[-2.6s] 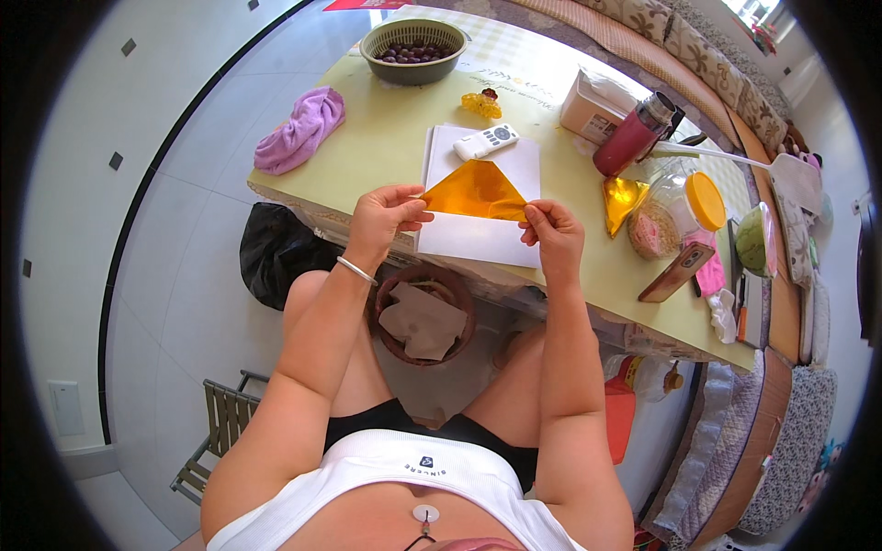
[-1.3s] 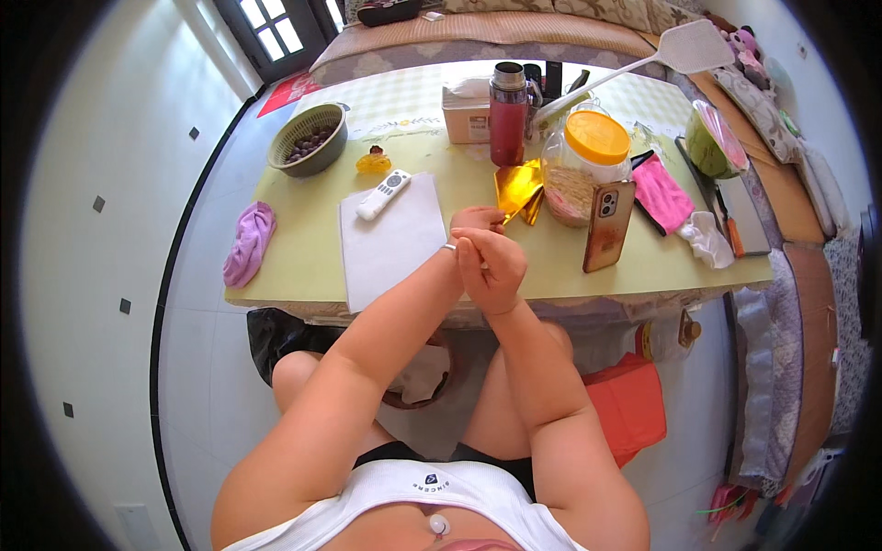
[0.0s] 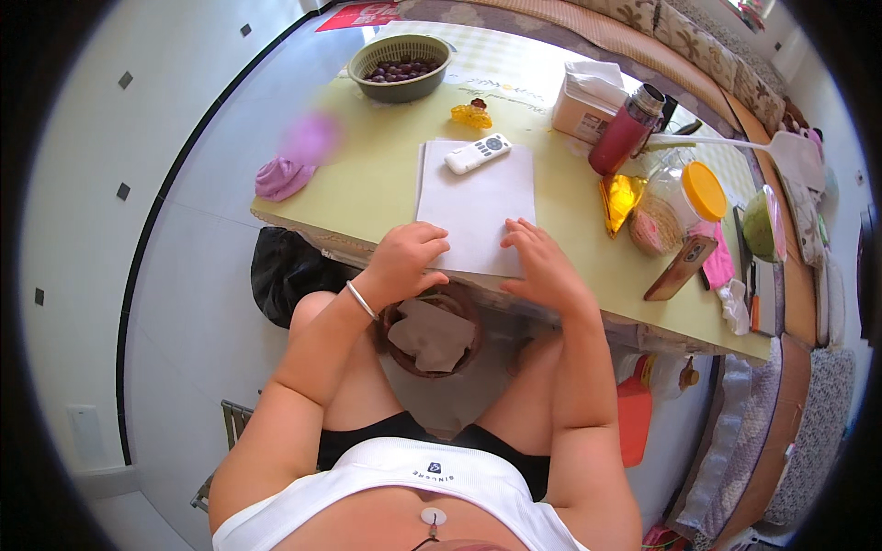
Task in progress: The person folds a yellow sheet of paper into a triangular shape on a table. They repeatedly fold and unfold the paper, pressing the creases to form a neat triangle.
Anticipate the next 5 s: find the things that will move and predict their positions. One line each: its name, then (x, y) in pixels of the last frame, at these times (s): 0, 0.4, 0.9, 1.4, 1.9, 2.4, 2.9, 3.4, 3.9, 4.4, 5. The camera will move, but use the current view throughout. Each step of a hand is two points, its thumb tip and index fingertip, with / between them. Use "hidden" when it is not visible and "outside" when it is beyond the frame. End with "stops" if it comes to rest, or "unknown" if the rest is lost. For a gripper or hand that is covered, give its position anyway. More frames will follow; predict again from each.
left hand: (443, 262)/(444, 253) (435, 246)/(438, 242) (459, 198)/(460, 189) (451, 163)/(445, 156) (429, 200)/(433, 186) (429, 197)/(419, 175) (430, 197)/(425, 184) (449, 211)/(462, 198) (466, 264)/(471, 206) (441, 230)/(436, 189) (425, 198)/(421, 185)
right hand: (506, 282)/(505, 245) (516, 256)/(513, 242) (526, 239)/(525, 226) (530, 250)/(526, 242) (527, 208)/(528, 210) (524, 199)/(533, 188) (526, 194)/(527, 194) (525, 197)/(526, 197) (472, 242)/(480, 203) (502, 251)/(517, 211) (527, 197)/(533, 181)

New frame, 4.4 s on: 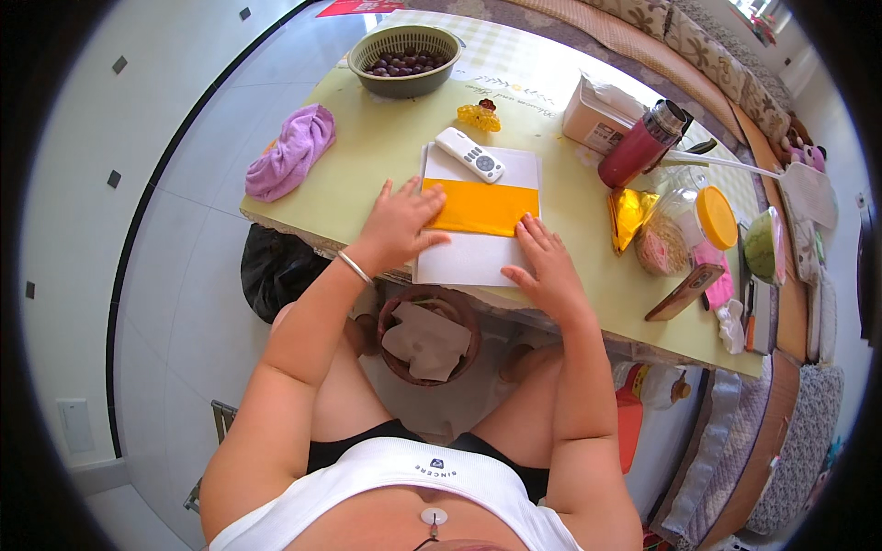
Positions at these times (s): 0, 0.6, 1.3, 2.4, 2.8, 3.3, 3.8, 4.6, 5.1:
gold paper sheet with white back: (481, 208) (481, 207) (481, 211) (484, 223) (492, 225) (481, 224) (486, 223) (484, 224) (491, 223)
left hand: (442, 239)/(438, 194) (425, 203)/(422, 189) (425, 199)/(427, 198) (428, 224)/(427, 214) (448, 231)/(483, 227) (428, 237)/(457, 216) (492, 296)/(477, 219) (470, 282)/(439, 219) (462, 246)/(440, 222)
right hand: (506, 264)/(523, 222) (533, 207)/(540, 189) (539, 199)/(535, 203) (536, 226)/(541, 235) (527, 225)/(535, 202) (476, 273)/(501, 221) (475, 272)/(501, 220) (508, 256)/(528, 221) (548, 239)/(540, 206)

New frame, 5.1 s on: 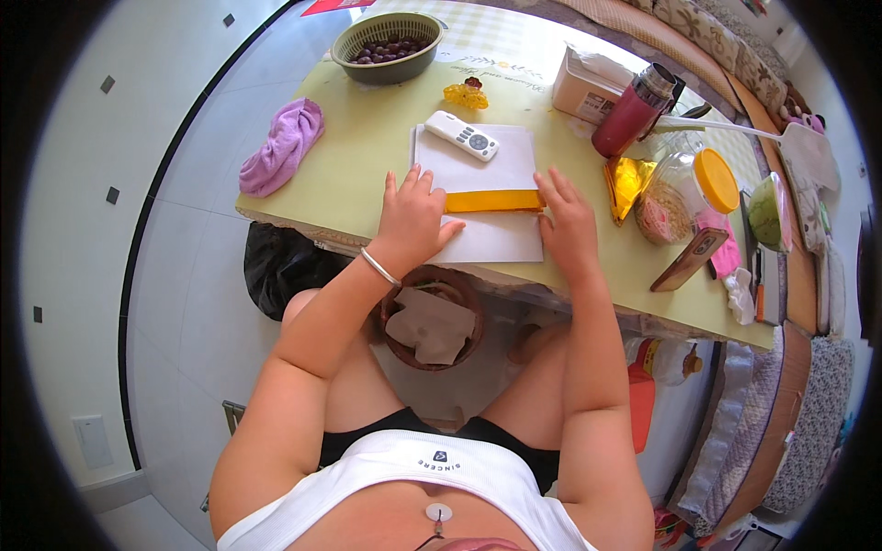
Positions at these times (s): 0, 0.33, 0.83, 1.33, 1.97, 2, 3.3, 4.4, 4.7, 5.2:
gold paper sheet with white back: (487, 200) (486, 198) (491, 195) (483, 199) (470, 203) (470, 203) (475, 204) (478, 178) (451, 180) (461, 176)
left hand: (458, 225)/(434, 202) (464, 215)/(458, 195) (471, 205)/(474, 182) (457, 215)/(458, 194) (426, 219)/(427, 207) (426, 220)/(427, 207) (457, 222)/(440, 205) (442, 177)/(449, 174) (458, 215)/(455, 220) (428, 193)/(438, 189)
right hand: (546, 213)/(534, 180) (539, 201)/(526, 186) (525, 203)/(521, 176) (515, 207)/(509, 194) (515, 215)/(507, 197) (513, 216)/(507, 195) (516, 215)/(508, 204) (527, 175)/(525, 163) (471, 189)/(462, 181) (523, 166)/(519, 137)

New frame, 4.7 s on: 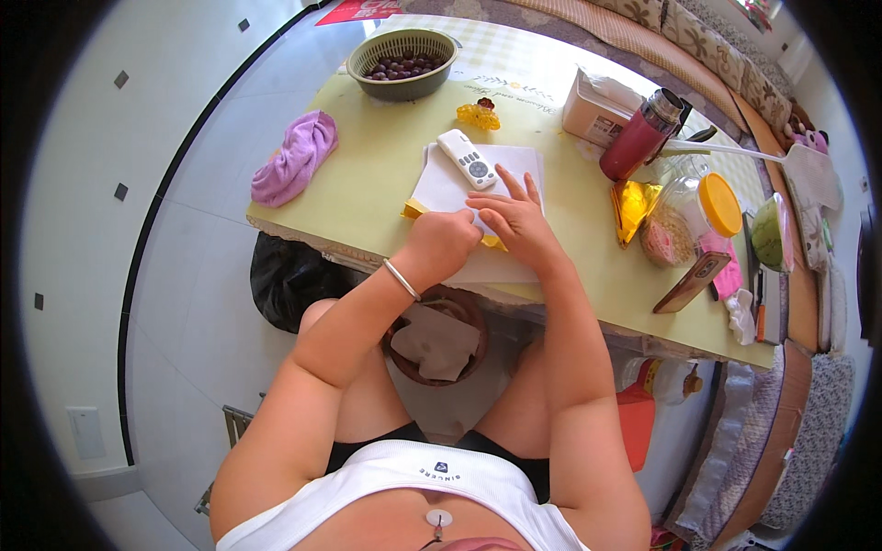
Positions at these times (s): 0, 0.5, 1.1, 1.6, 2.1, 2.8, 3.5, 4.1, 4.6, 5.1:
gold paper sheet with white back: (462, 200) (473, 197) (456, 246) (483, 230) (488, 237) (491, 224) (489, 220) stops
left hand: (467, 234)/(465, 239) (439, 212)/(449, 209) (422, 197)/(441, 207) (477, 284)/(479, 238) (443, 268)/(453, 238) (463, 247)/(456, 240) (452, 217)/(443, 211) (497, 272)/(491, 221) (498, 275)/(492, 217) (494, 284)/(500, 225)
right hand: (481, 210)/(472, 201) (532, 188)/(529, 159) (499, 311)/(484, 233) (512, 283)/(494, 250) (527, 277)/(514, 255) (522, 252)/(527, 248) (527, 217)/(537, 218) (530, 209)/(541, 213) (537, 208)/(546, 214) (521, 214)/(543, 185)

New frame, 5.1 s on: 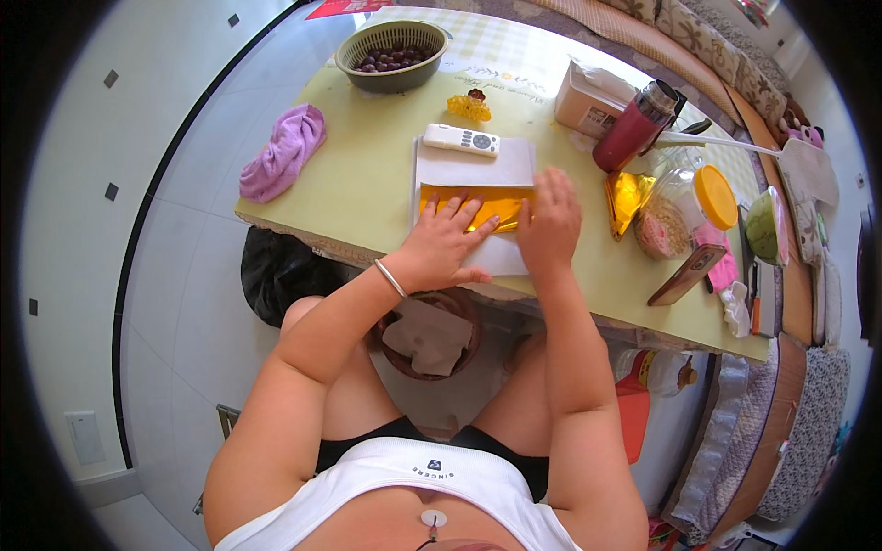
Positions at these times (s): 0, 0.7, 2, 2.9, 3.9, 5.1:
gold paper sheet with white back: (485, 208) (479, 209) (468, 216) (473, 214) (467, 233) (467, 227)
left hand: (486, 277)/(491, 217) (449, 264)/(444, 203) (475, 235)/(463, 236) (474, 230)/(463, 234) (407, 249)/(421, 243) (438, 242)/(437, 238)
right hand: (513, 206)/(534, 176) (491, 258)/(518, 209) (493, 247)/(495, 219) (466, 296)/(481, 228) (497, 285)/(486, 262) (465, 261)/(482, 252)

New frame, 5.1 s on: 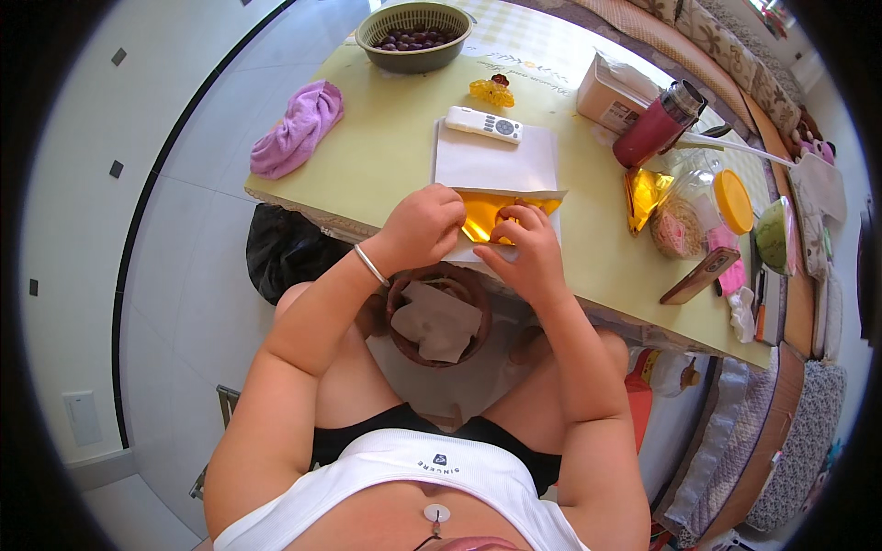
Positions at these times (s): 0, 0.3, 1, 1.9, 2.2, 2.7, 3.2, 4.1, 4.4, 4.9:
left hand: (457, 227)/(456, 222) (464, 205)/(472, 185) (465, 197)/(476, 160) (475, 244)/(481, 208) (481, 259)/(494, 220) (478, 208)/(485, 178) (485, 231)/(491, 201) (484, 220)/(482, 206) (487, 230)/(481, 208) (485, 243)/(481, 210)
right hand: (483, 247)/(500, 239) (486, 232)/(498, 232) (500, 224)/(490, 198) (493, 228)/(489, 201) (522, 216)/(522, 189) (534, 211)/(529, 189) (506, 242)/(513, 201) (521, 226)/(530, 201) (515, 235)/(530, 201) (510, 242)/(533, 201)

